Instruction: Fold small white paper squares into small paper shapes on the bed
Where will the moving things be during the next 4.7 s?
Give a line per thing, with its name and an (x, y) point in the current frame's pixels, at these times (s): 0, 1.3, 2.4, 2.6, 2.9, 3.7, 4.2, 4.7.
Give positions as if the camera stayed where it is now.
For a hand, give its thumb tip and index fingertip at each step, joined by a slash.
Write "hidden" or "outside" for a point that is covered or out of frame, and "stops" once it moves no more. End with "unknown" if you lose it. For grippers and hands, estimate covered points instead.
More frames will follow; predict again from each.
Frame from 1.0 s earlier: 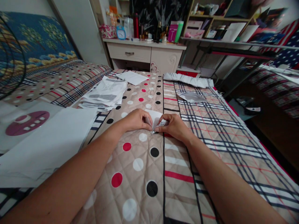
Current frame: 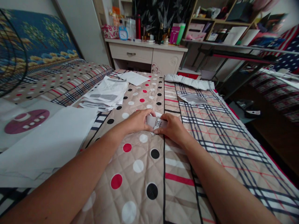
left hand: (152, 131)/(155, 118) (153, 122)/(154, 118) (154, 124)/(155, 121) (153, 123)/(156, 122) (155, 127)/(157, 122) (155, 134)/(161, 124) (156, 133)/(163, 124) (155, 134)/(161, 128)
right hand: (155, 131)/(159, 123) (161, 122)/(162, 123) (161, 122)/(161, 122) (161, 122)/(161, 122) (161, 122)/(161, 122) (167, 119)/(169, 118) (159, 132)/(162, 129) (172, 125)/(174, 125)

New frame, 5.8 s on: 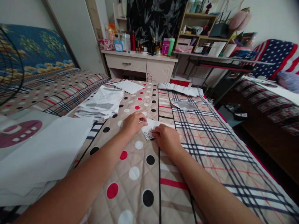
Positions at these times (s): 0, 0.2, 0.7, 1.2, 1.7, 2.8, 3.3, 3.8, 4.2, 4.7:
left hand: (147, 124)/(146, 122) (144, 120)/(141, 120) (151, 129)/(147, 117) (148, 131)/(150, 116) (141, 121)/(143, 113) (151, 134)/(155, 117) (148, 128)/(149, 127) (139, 126)/(144, 129) (140, 126)/(143, 128) (135, 127)/(141, 131)
right hand: (154, 133)/(154, 135) (153, 134)/(154, 134) (156, 132)/(154, 133) (158, 131)/(160, 122) (157, 130)/(152, 122) (157, 130)/(156, 120) (159, 128)/(155, 127) (162, 129)/(156, 130) (160, 129)/(155, 129) (161, 130)/(155, 133)

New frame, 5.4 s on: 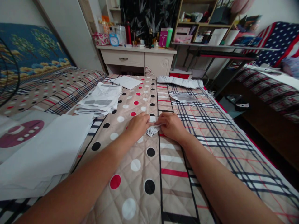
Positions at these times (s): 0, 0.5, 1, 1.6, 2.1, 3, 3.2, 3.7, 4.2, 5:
folded white paper with black print: (152, 128) (157, 125) (149, 124) (151, 118) (153, 111) (154, 120) (154, 124) (155, 125) (155, 125) (155, 128)
left hand: (152, 123)/(148, 124) (155, 125)/(147, 125) (139, 124)/(134, 118) (136, 115)/(134, 114) (151, 121)/(157, 114) (144, 115)/(142, 116) (143, 119)/(141, 120) (145, 121)/(147, 117) (141, 120)/(143, 118) (141, 121)/(145, 123)
right hand: (163, 125)/(156, 125) (173, 119)/(167, 118) (158, 125)/(163, 111) (159, 121)/(164, 120) (156, 113)/(160, 117) (159, 122)/(164, 113) (160, 125)/(162, 117) (163, 123)/(161, 120) (166, 122)/(162, 120) (166, 123)/(162, 124)

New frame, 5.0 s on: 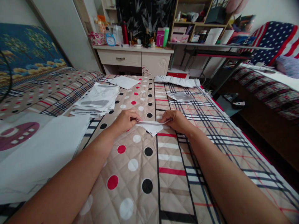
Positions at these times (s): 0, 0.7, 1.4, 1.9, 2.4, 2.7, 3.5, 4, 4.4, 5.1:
folded white paper with black print: (152, 127) (153, 127) (152, 128) (143, 118) (145, 120) (147, 125) (149, 129) (151, 133) (144, 118) (146, 118)
left hand: (138, 121)/(142, 122) (136, 121)/(143, 123) (145, 125)/(142, 121) (140, 108)/(138, 107) (152, 117)/(149, 116) (155, 122)/(153, 119) (156, 127)/(151, 125) (157, 130)/(153, 127) (148, 114)/(144, 114) (140, 109)/(138, 110)
right hand: (164, 122)/(160, 124) (167, 126)/(160, 127) (162, 125)/(164, 123) (152, 120)/(154, 121) (149, 117)/(153, 118) (149, 119)/(153, 121) (152, 116)/(154, 121) (161, 109)/(160, 117) (147, 119)/(149, 123) (155, 116)/(155, 119)

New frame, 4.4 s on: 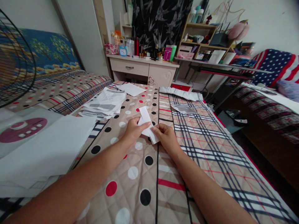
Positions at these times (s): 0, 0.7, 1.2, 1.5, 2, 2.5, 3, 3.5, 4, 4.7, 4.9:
folded white paper with black print: (148, 126) (150, 126) (149, 136) (148, 139) (156, 132) (155, 131) (154, 133) (151, 132) (152, 125) (151, 119) (153, 123)
left hand: (152, 123)/(148, 122) (145, 118)/(143, 118) (149, 129)/(150, 131) (148, 130)/(152, 133) (140, 124)/(141, 127) (137, 121)/(138, 123) (153, 127)/(151, 127) (148, 124)/(147, 126) (137, 111)/(134, 118) (154, 119)/(152, 126) (153, 122)/(154, 125)
right hand: (150, 127)/(152, 132) (159, 125)/(158, 128) (157, 130)/(157, 133) (156, 131)/(155, 134) (166, 126)/(167, 128) (165, 127)/(166, 129) (160, 128)/(161, 131) (159, 130)/(163, 134) (164, 124)/(167, 129) (151, 130)/(153, 130) (155, 126)/(157, 129)

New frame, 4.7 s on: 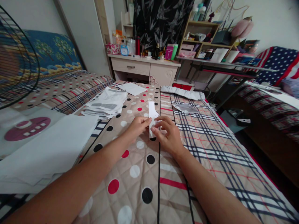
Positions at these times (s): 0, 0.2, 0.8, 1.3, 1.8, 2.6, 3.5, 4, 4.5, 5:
folded white paper with black print: (153, 118) (155, 122) (156, 124) (155, 125) (159, 126) (158, 121) (164, 131) (164, 131) (159, 123) (155, 122)
left hand: (155, 119)/(153, 125) (155, 121)/(155, 124) (155, 122)/(156, 126) (156, 130)/(155, 130) (152, 126)/(160, 121) (154, 130)/(155, 130) (153, 133)/(159, 136) (154, 133)/(159, 136) (158, 132)/(156, 131) (157, 126)/(152, 125)
right hand: (153, 129)/(154, 129) (157, 125)/(159, 128) (158, 125)/(159, 128) (154, 126)/(159, 125) (162, 126)/(162, 118) (164, 123)/(165, 119) (163, 129)/(162, 126) (162, 129)/(163, 128) (162, 121)/(160, 127) (161, 120)/(158, 125)

